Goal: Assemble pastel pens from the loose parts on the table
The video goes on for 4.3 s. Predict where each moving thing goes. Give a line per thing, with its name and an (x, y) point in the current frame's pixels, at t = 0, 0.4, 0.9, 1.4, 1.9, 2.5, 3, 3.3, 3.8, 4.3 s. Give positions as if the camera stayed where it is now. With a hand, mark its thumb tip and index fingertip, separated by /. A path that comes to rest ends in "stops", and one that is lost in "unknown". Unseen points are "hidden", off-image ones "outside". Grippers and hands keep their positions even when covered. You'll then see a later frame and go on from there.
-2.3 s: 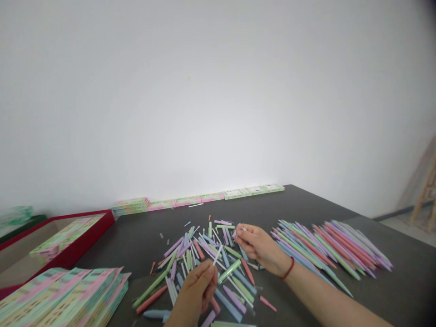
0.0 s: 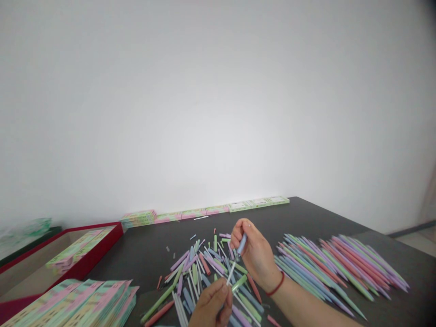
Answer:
blue pen front barrel with white refill: (228, 282) (221, 299) (222, 303) (230, 310) (232, 314) (234, 317) (237, 323) (235, 315) (234, 315) (236, 319)
blue pen rear barrel: (242, 244) (230, 265) (228, 283) (241, 305) (244, 311) (247, 315) (251, 322) (251, 308) (252, 307) (251, 316)
left hand: (230, 284)/(229, 303) (225, 281)/(230, 294) (230, 289)/(232, 297) (230, 314)/(236, 315) (233, 319)/(236, 320) (233, 322)/(236, 320) outside (229, 321)/(232, 324) (228, 321)/(232, 323) (234, 325)/(237, 321)
right hand: (245, 220)/(241, 231) (231, 238)/(223, 254) (227, 257)/(223, 276) (238, 297)/(248, 307) (246, 308)/(252, 322) (245, 306)/outside (244, 310)/outside (249, 317)/(247, 318) (250, 322)/(248, 316) (245, 306)/outside

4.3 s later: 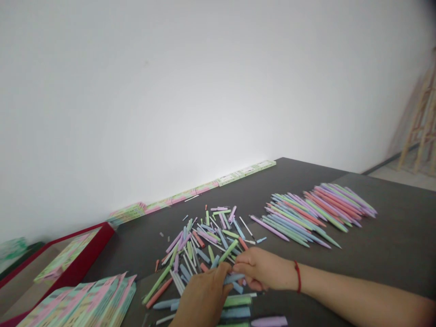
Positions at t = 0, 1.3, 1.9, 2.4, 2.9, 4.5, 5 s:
blue pen front barrel with white refill: (228, 280) (222, 242) (264, 229) stops
blue pen rear barrel: (239, 276) (241, 247) (281, 237) (288, 241) stops
left hand: (228, 285)/(231, 280) (202, 260)/(203, 253) (174, 308)/(182, 304) (193, 270)/(194, 276) (194, 289)/(197, 293) unknown
right hand: (235, 268)/(245, 284) (245, 248)/(249, 258) (284, 238)/(292, 237) (258, 265)/(257, 267) (238, 309)/(236, 298) (264, 240)/(253, 240) (256, 247)/(253, 251)

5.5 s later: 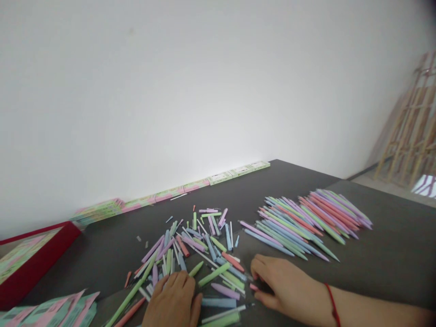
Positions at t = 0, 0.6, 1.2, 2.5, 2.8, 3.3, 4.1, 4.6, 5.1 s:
small pink pen plunger: (255, 288) (225, 273) (231, 260) (231, 238) (235, 236) (236, 237) (239, 237) (230, 245) (228, 263)
coral pen barrel: (198, 289) (198, 289) (198, 289) (198, 289) (198, 289) (198, 289) (201, 311) (182, 277) (203, 293)
right hand: (259, 290)/(257, 284) (226, 275)/(229, 277) (234, 260)/(225, 265) (232, 237)/(227, 231) (235, 233)/(228, 229) (236, 234)/(231, 233) (234, 235)/(233, 241) (225, 240)/(221, 241) (223, 264)/(229, 273)

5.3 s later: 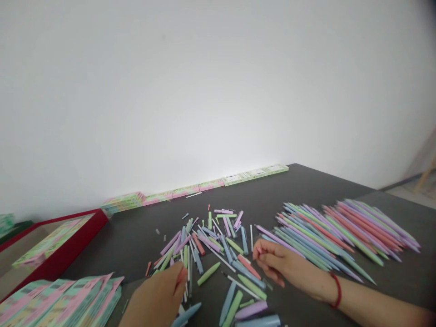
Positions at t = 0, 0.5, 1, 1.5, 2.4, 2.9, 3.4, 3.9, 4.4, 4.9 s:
small pink pen plunger: (261, 257) hidden hidden hidden (218, 275) (211, 267) (212, 268) (208, 260) (211, 270) hidden
coral pen barrel: (181, 278) (192, 276) (201, 277) (215, 287) (200, 273) (194, 270) (196, 271) (187, 268) (192, 275) (198, 272)
left hand: (185, 274)/(183, 290) (194, 276)/(188, 294) (203, 285)/(208, 290) (224, 292)/(226, 294) (217, 273)/(215, 275) (209, 266)/(208, 273) (213, 265)/(211, 273) (207, 259)/(208, 267) (212, 266)/(213, 278) (210, 263)/(209, 260)
right hand: (257, 257)/(259, 264) (244, 240)/(243, 250) (233, 254)/(227, 250) (228, 304)/(215, 291) (247, 245)/(238, 245) (231, 259)/(228, 257) (230, 256)/(227, 257) (216, 249)/(221, 254) (211, 265)/(216, 269) (213, 270)/(216, 272)

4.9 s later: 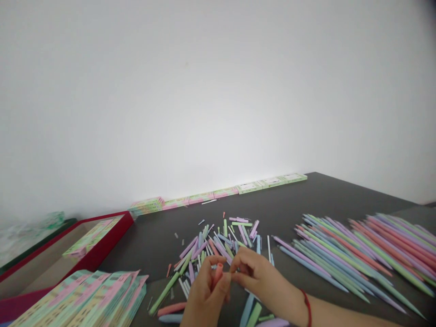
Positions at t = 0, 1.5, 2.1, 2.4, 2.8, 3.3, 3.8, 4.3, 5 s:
small pink pen plunger: hidden (233, 264) (243, 263) (260, 271) (258, 275) (253, 270) (258, 256) (260, 257) (253, 276)
coral pen barrel: (217, 276) outside (227, 309) (233, 309) (244, 297) (244, 289) stops
coral pen barrel: (214, 249) (214, 249) (214, 249) (214, 249) (214, 249) (215, 251) (225, 249) (244, 291) (221, 273)
left hand: (228, 269)/(226, 266) (236, 276)/(246, 287) (250, 306)/(246, 303) (244, 316)/(244, 309) (243, 296)/(248, 307) (216, 259)/(224, 266) (227, 251)/(230, 255) (246, 279)/(243, 280) (225, 260)/(227, 266)
right hand: (230, 276)/(234, 279) (231, 271)/(233, 276) (240, 273)/(243, 279) (255, 276)/(258, 284) (252, 284)/(254, 293) (253, 277)/(250, 281) (254, 257)/(253, 268) (256, 255)/(253, 268) (251, 280)/(249, 293)

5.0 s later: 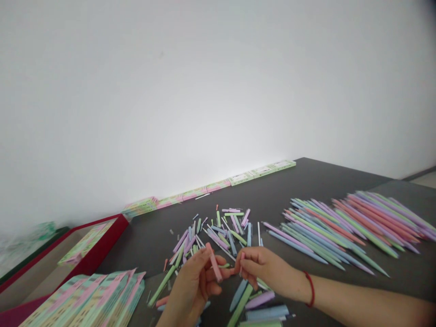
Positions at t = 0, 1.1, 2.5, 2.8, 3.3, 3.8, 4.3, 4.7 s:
small pink pen plunger: (242, 262) (242, 255) (243, 252) (243, 252) (243, 255) stops
coral pen barrel: (214, 263) (215, 285) (224, 259) (221, 260) (216, 268) (215, 267) (215, 266) (208, 264)
left hand: (216, 251)/(218, 256) (213, 286)/(213, 291) (223, 268)/(226, 271) (223, 266)/(225, 270) (233, 276)/(231, 274) (235, 271)/(232, 274) (234, 269)/(232, 275) (228, 262)/(226, 269)
right hand: (241, 265)/(239, 277) (242, 258)/(240, 267) (239, 256)/(237, 259) (238, 251)/(236, 259) (239, 255)/(236, 265) (242, 254)/(234, 264) (244, 255)/(232, 268) (246, 256)/(232, 265)

